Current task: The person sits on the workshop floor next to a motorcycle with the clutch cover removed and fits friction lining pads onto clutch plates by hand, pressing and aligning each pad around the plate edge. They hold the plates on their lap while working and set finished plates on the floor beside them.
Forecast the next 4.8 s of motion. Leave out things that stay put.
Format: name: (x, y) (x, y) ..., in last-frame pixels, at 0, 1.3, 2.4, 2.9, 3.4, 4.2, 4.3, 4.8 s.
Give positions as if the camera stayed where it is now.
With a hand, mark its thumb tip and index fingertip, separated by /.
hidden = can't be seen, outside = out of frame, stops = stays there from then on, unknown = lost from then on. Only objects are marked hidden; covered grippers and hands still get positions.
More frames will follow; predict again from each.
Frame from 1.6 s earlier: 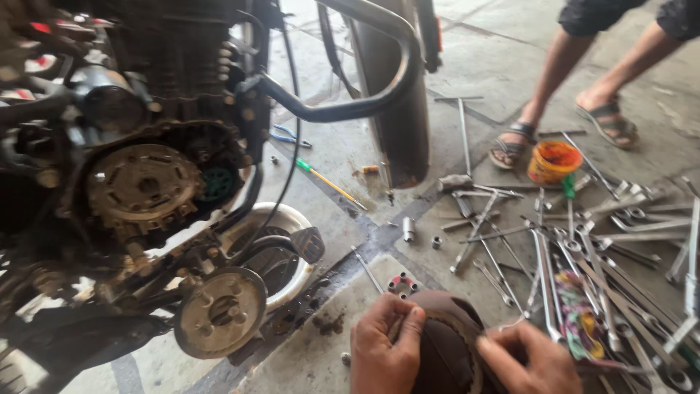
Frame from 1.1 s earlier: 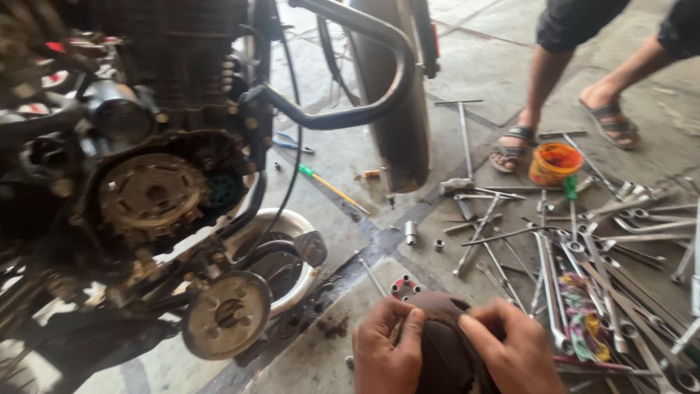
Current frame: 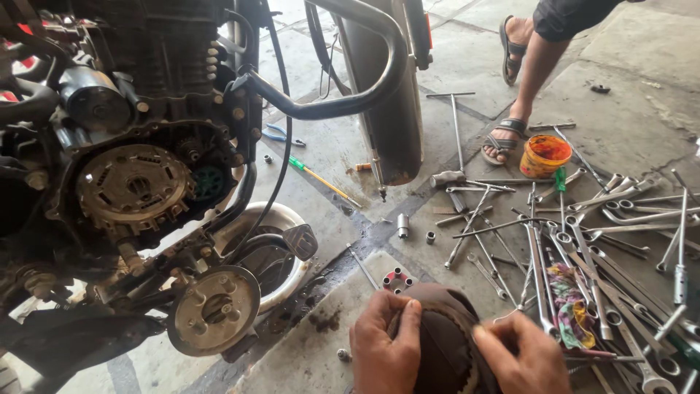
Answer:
toothed metal clutch plate ring: (435, 350) (440, 339) (436, 356) (427, 354) (428, 352) (423, 354) (418, 351) (418, 347)
small dark piece of sandpaper: (489, 348) (491, 346) (478, 326) (446, 305) (484, 349) (453, 301) (449, 298) (469, 343)
left hand: (414, 303)/(408, 304) (411, 308)/(413, 297) (403, 315)/(407, 308) (404, 306)/(408, 300) (402, 308)/(404, 300) (395, 307)/(399, 298) (391, 304)/(395, 295) (391, 301)/(393, 294)
right hand: (468, 318)/(476, 322) (475, 318)/(484, 315) (471, 326)/(473, 323) (452, 311)/(455, 309) (466, 325)/(474, 325) (458, 313)/(466, 316) (452, 315)/(459, 318) (447, 316)/(454, 313)

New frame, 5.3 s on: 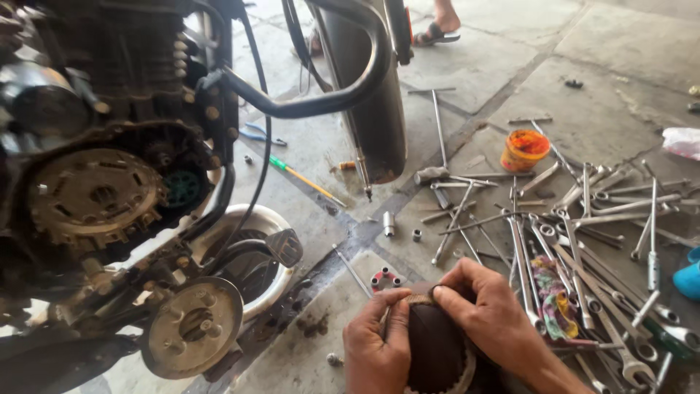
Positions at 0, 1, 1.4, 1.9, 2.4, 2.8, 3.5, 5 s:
toothed metal clutch plate ring: (431, 347) (428, 341) (425, 333) (428, 337) (425, 345) (416, 344) (409, 331) (428, 353)
small dark piece of sandpaper: (440, 293) (455, 296) (460, 307) (478, 333) (463, 308) (469, 357) (494, 326) (459, 313)
left hand: (402, 301)/(407, 291) (400, 301)/(399, 290) (401, 305)/(399, 290) (405, 307)/(403, 293) (398, 313)/(399, 300) (390, 315)/(387, 300) (389, 287)/(393, 286) (396, 307)/(398, 315)
right hand: (455, 306)/(462, 309) (454, 303)/(460, 303) (457, 311)/(464, 307) (464, 315)/(471, 312) (461, 320)/(467, 321) (458, 329)/(467, 331) (497, 301)/(490, 301) (451, 317)/(459, 313)

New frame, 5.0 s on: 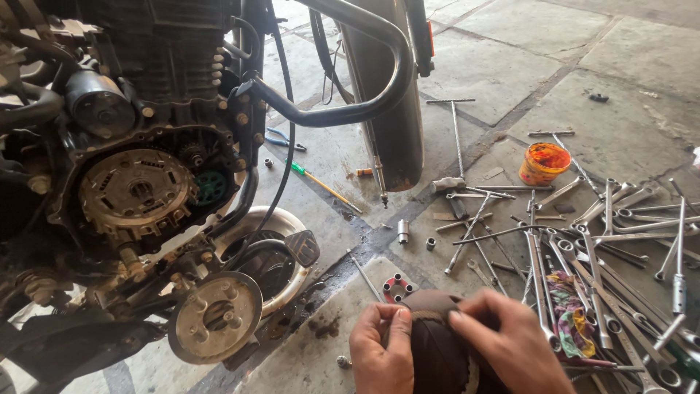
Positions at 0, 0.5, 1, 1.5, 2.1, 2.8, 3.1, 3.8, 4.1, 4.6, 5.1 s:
toothed metal clutch plate ring: (432, 357) (439, 361) (442, 365) (444, 367) (440, 361) (460, 361) (460, 362) (458, 364) (455, 362) (453, 353) (453, 364)
small dark piece of sandpaper: (466, 320) (495, 355) (471, 315) (499, 358) (458, 304) (492, 305) (508, 335) (509, 351) (513, 382) (501, 334) (506, 347)
left hand: (403, 309)/(405, 318) (412, 312)/(412, 319) (411, 313)/(414, 321) (417, 309)/(419, 316) (421, 301)/(421, 306) (439, 303)/(441, 311) (441, 299)/(441, 306) (436, 306)/(435, 312) (433, 308)/(433, 308) (428, 304)/(413, 285) (432, 316)/(437, 311)
right hand: (457, 323)/(466, 320) (470, 331)/(481, 331) (480, 334)/(487, 331) (480, 337)/(490, 338) (467, 314)/(471, 315) (498, 326)/(503, 330) (497, 332)/(506, 338) (495, 337)/(504, 341) (488, 345)/(503, 350) (494, 328)/(496, 326) (491, 337)/(500, 343)

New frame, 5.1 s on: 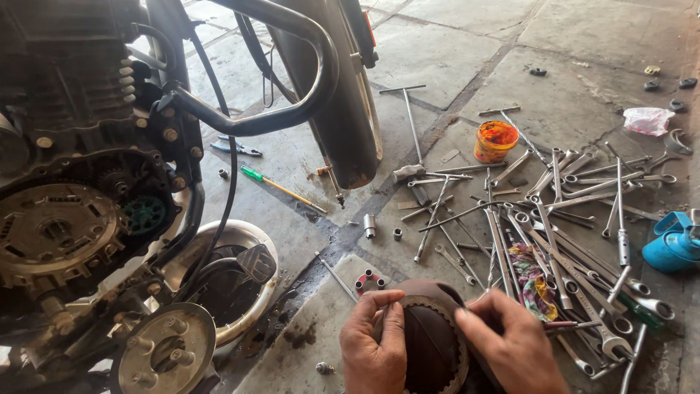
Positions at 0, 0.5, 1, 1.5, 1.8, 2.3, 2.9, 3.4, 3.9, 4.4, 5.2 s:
toothed metal clutch plate ring: (423, 347) (424, 349) (423, 346) (424, 350) (427, 348) (418, 349) (426, 349) (423, 346) (427, 340) (425, 338) (432, 329)
small dark piece of sandpaper: (472, 321) (451, 296) (476, 347) (450, 298) (468, 322) (473, 346) (458, 311) (449, 304) (463, 313) (418, 289) (504, 309)
left hand: (397, 305)/(401, 298) (395, 306)/(399, 300) (396, 307)/(399, 302) (397, 304)/(401, 297) (401, 300)/(405, 292) (390, 306)/(397, 301) (400, 303)/(406, 298) (398, 305)/(403, 299) (401, 307)/(405, 301) (398, 308)/(401, 300) (385, 313)/(392, 299)
right hand: (457, 314)/(467, 318) (453, 311)/(459, 314) (451, 317)/(462, 318) (448, 308)/(455, 310) (450, 310)/(457, 310) (460, 330)/(470, 331) (455, 313)/(462, 312) (445, 303)/(453, 301) (439, 303)/(449, 305) (421, 291)/(430, 290) (509, 287)/(504, 286)

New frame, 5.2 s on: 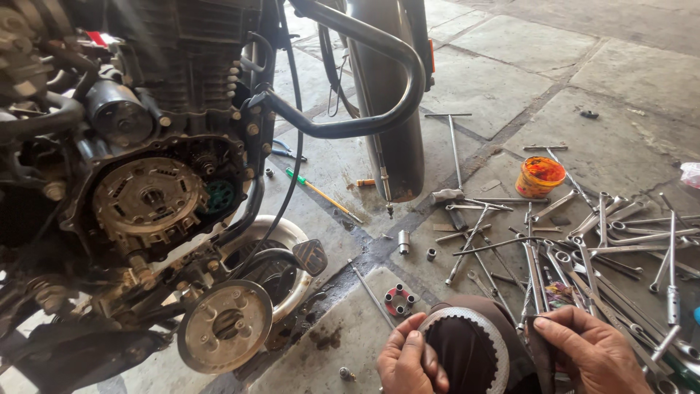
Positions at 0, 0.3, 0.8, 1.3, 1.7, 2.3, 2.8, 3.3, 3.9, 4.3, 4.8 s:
toothed metal clutch plate ring: (462, 355) (473, 351) (470, 332) (449, 336) (452, 361) (451, 360) (423, 368) (422, 369) (429, 372) (424, 368) (428, 362)
small dark piece of sandpaper: (539, 348) (537, 348) (558, 346) (503, 350) (504, 367) (489, 353) (471, 368) (457, 352) (463, 353) (456, 347) (476, 329)
left hand: (415, 331)/(423, 318) (417, 336)/(413, 314) (482, 364)/(490, 350) (433, 290)/(423, 298) (427, 319)/(430, 308) (421, 323)/(426, 314) (393, 333)/(397, 321) (389, 334)/(392, 321) (392, 338)/(396, 324) (389, 337)/(393, 324) (406, 321)/(411, 314)
right hand: (547, 326)/(542, 324) (544, 327)/(539, 327) (567, 315)/(561, 316) (500, 344)/(502, 338) (493, 347)/(497, 348) (484, 334)/(492, 339) (458, 340)/(469, 349) (456, 336)/(469, 348) (461, 337)/(473, 350) (466, 336)/(473, 346) (470, 304)/(469, 316)

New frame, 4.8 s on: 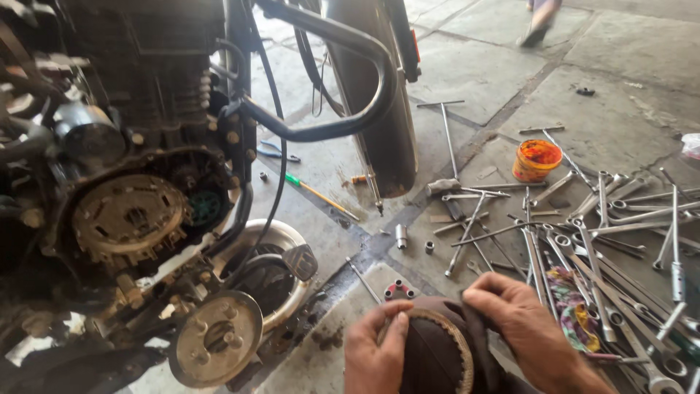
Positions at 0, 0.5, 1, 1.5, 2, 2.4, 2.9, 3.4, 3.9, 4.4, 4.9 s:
toothed metal clutch plate ring: (428, 357) (428, 360) (433, 360) (434, 360) (439, 358) (443, 356) (436, 356) (440, 354) (436, 358) (439, 357) (443, 357)
small dark piece of sandpaper: (474, 321) (483, 349) (478, 339) (469, 330) (483, 331) (472, 315) (450, 306) (472, 319) (439, 304) (468, 315) (446, 303)
left hand: (403, 317)/(408, 309) (412, 317)/(409, 317) (417, 318)/(412, 321) (417, 318)/(413, 321) (422, 315)/(418, 322) (426, 315)/(422, 318) (419, 314)/(416, 317) (422, 313)/(416, 317) (418, 318)/(412, 322) (420, 317)/(414, 322) (426, 313)/(420, 315)
right hand: (467, 296)/(466, 307) (468, 330)/(471, 330) (468, 327)/(481, 335) (462, 326)/(478, 334) (462, 325)/(476, 327) (459, 317)/(479, 317) (454, 319)/(469, 316) (447, 314)/(466, 316) (445, 313)/(458, 310) (447, 312)/(463, 317) (441, 306)/(459, 305)

